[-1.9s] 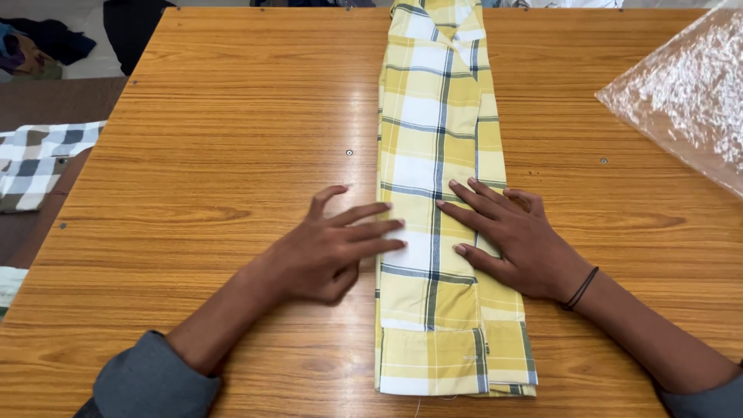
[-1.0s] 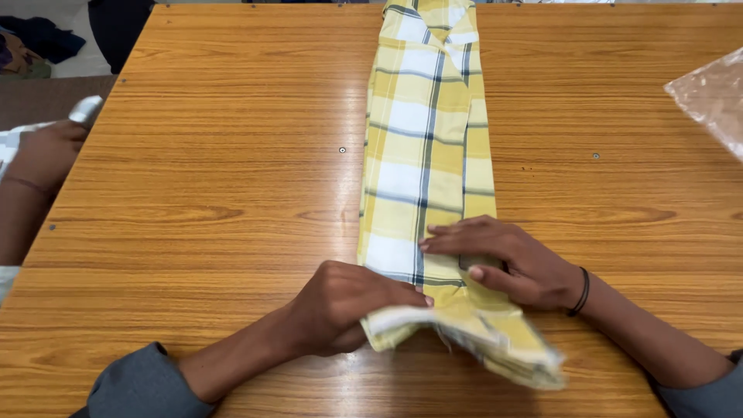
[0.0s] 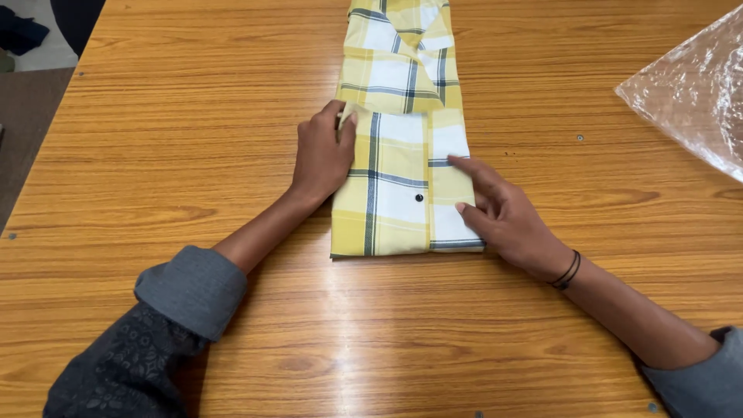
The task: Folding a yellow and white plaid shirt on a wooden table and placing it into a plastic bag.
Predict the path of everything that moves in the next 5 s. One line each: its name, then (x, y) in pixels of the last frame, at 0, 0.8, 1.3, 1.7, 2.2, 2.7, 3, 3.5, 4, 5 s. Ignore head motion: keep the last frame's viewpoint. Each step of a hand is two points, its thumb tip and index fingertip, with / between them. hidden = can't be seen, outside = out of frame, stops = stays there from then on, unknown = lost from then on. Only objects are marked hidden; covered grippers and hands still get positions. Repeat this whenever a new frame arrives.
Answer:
yellow and white plaid shirt: (404, 134) (406, 128) (406, 128) (403, 123) (400, 159) (394, 200) (410, 134) (381, 116) (385, 133) (419, 218)
left hand: (352, 113)/(352, 109) (380, 207)/(359, 149) (382, 266)/(401, 234) (370, 249)/(383, 226) (356, 260)/(363, 250) (336, 252)/(328, 244) (377, 22)/(368, 19) (352, 32)/(337, 46) (394, 71)/(364, 38) (400, 256)/(408, 198)
right hand: (457, 208)/(464, 142) (439, 229)/(455, 168) (429, 266)/(426, 184) (432, 251)/(416, 212) (453, 239)/(428, 185) (441, 248)/(414, 221) (433, 243)/(430, 229) (442, 209)/(443, 200) (451, 206)/(469, 172) (446, 206)/(463, 156)

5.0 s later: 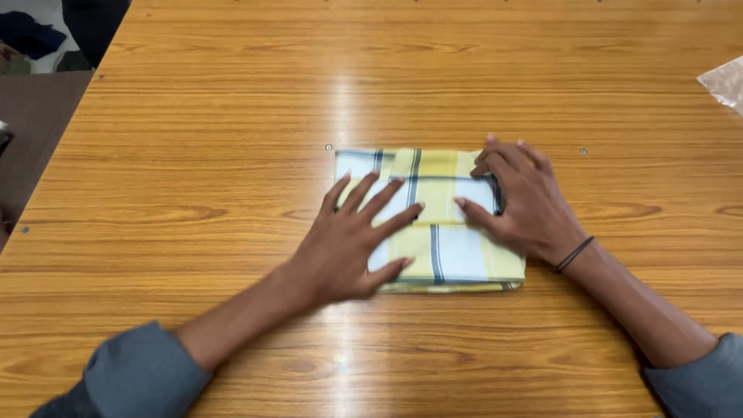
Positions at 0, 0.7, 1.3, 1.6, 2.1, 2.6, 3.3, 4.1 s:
yellow and white plaid shirt: (430, 221) (419, 211) (429, 192) (430, 191) (403, 174) (404, 196) (403, 207) (416, 191)
left hand: (410, 258)/(420, 201) (381, 219)/(382, 171) (346, 201)/(374, 171) (359, 221)/(401, 208) (327, 191)/(347, 166) (326, 170)/(320, 164) (338, 175)/(320, 177) (343, 198)/(360, 187)
right hand: (457, 210)/(474, 161) (459, 221)/(462, 154) (456, 220)/(448, 165) (461, 219)/(451, 164) (482, 228)/(432, 197) (489, 211)/(474, 196) (471, 204)/(479, 199) (474, 226)/(448, 190)

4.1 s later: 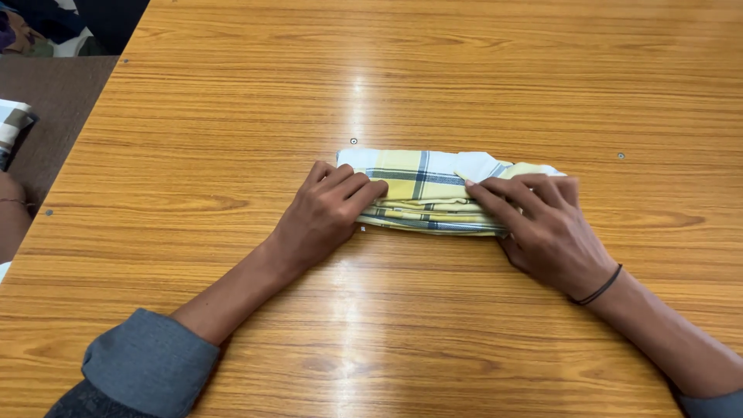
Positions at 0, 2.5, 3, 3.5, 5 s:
yellow and white plaid shirt: (439, 192) (451, 222) (445, 221) (448, 219) (459, 180)
right hand: (495, 229)/(471, 192) (475, 238)/(447, 211) (470, 241)/(443, 208) (470, 240)/(444, 207) (476, 197)/(465, 169)

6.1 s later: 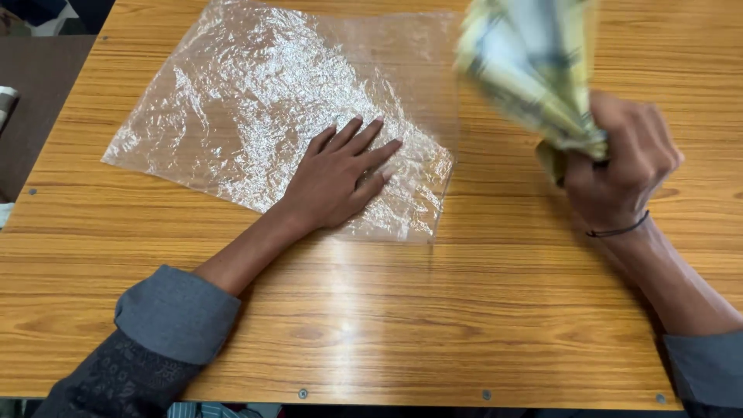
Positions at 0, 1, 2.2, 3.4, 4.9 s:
yellow and white plaid shirt: (543, 75) (460, 166) (459, 135) (452, 131) (431, 82)
clear plastic bag: (296, 122) (358, 150) (462, 137) (466, 128) (476, 145)
left hand: (388, 177)/(396, 140) (465, 249)/(501, 217) (458, 283)/(429, 258) (469, 337)/(466, 279) (352, 182)/(384, 169)
right hand: (568, 119)/(584, 105) (511, 188)/(503, 153) (470, 218)/(490, 170) (493, 230)/(503, 223) (688, 114)/(666, 106)

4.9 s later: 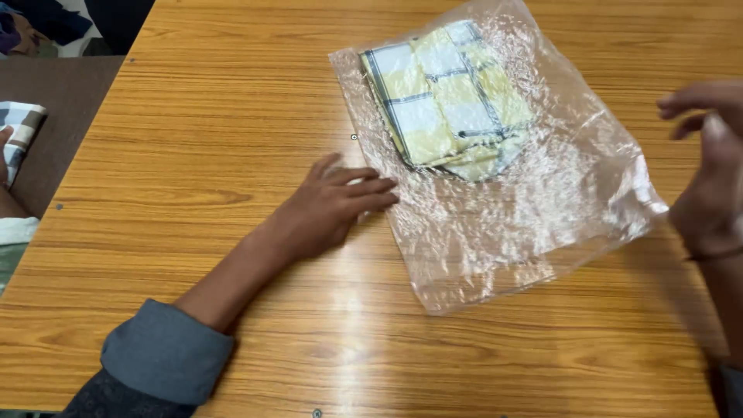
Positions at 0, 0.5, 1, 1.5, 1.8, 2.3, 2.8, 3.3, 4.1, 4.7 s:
yellow and white plaid shirt: (445, 102) (433, 96) (404, 98) (415, 94) (412, 125) (415, 129) (426, 108) (426, 198) stops
clear plastic bag: (488, 163) (455, 152) (425, 122) (431, 107) (430, 131) (431, 134) (447, 103) (439, 193) stops
left hand: (366, 196)/(397, 184) (342, 192)/(355, 183) (324, 143)/(303, 167) (333, 154)/(330, 156) (330, 144)/(320, 156) (327, 160)/(304, 126) (337, 157)/(333, 135) (335, 160)/(338, 154) (421, 284)/(445, 222) (422, 284)/(442, 221)
right hand: (697, 136)/(675, 128) (575, 192)/(524, 168) (519, 232)/(497, 194) (567, 154)/(556, 151) (544, 179)/(539, 172) (535, 190)/(566, 132) (549, 175)/(565, 153) (565, 174)/(540, 156) (474, 279)/(456, 204) (473, 277)/(454, 204)

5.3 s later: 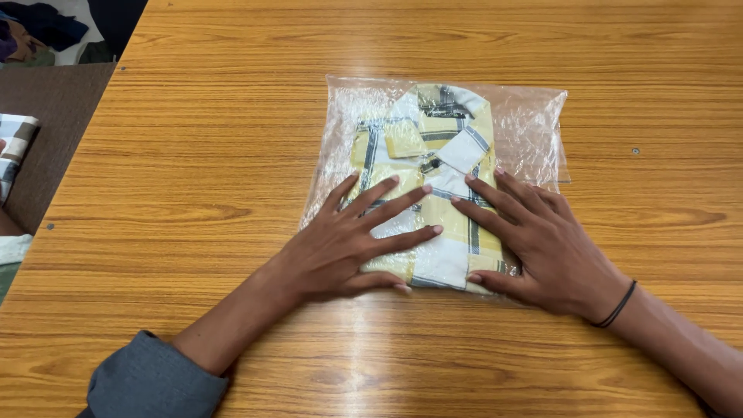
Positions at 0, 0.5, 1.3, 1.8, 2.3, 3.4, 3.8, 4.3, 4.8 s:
yellow and white plaid shirt: (425, 195) (432, 271) (430, 272) (451, 178) (446, 185) (443, 183) (429, 173) (429, 173) (405, 193)
clear plastic bag: (439, 190) (443, 265) (444, 266) (463, 207) (458, 215) (454, 210) (443, 195) (442, 193) (417, 218)
left hand: (409, 294)/(438, 233) (399, 258)/(411, 203) (391, 235)/(396, 177) (377, 229)/(381, 174) (394, 261)/(397, 205) (395, 254)/(406, 198) (395, 248)/(402, 192) (354, 196)/(338, 157) (326, 182)/(306, 172)
right hand: (468, 279)/(454, 200) (501, 252)/(482, 200) (488, 245)/(473, 180) (521, 212)/(527, 174) (526, 210)/(523, 144) (524, 219)/(520, 154) (492, 250)/(488, 175) (492, 249)/(487, 175) (487, 272)/(468, 204)

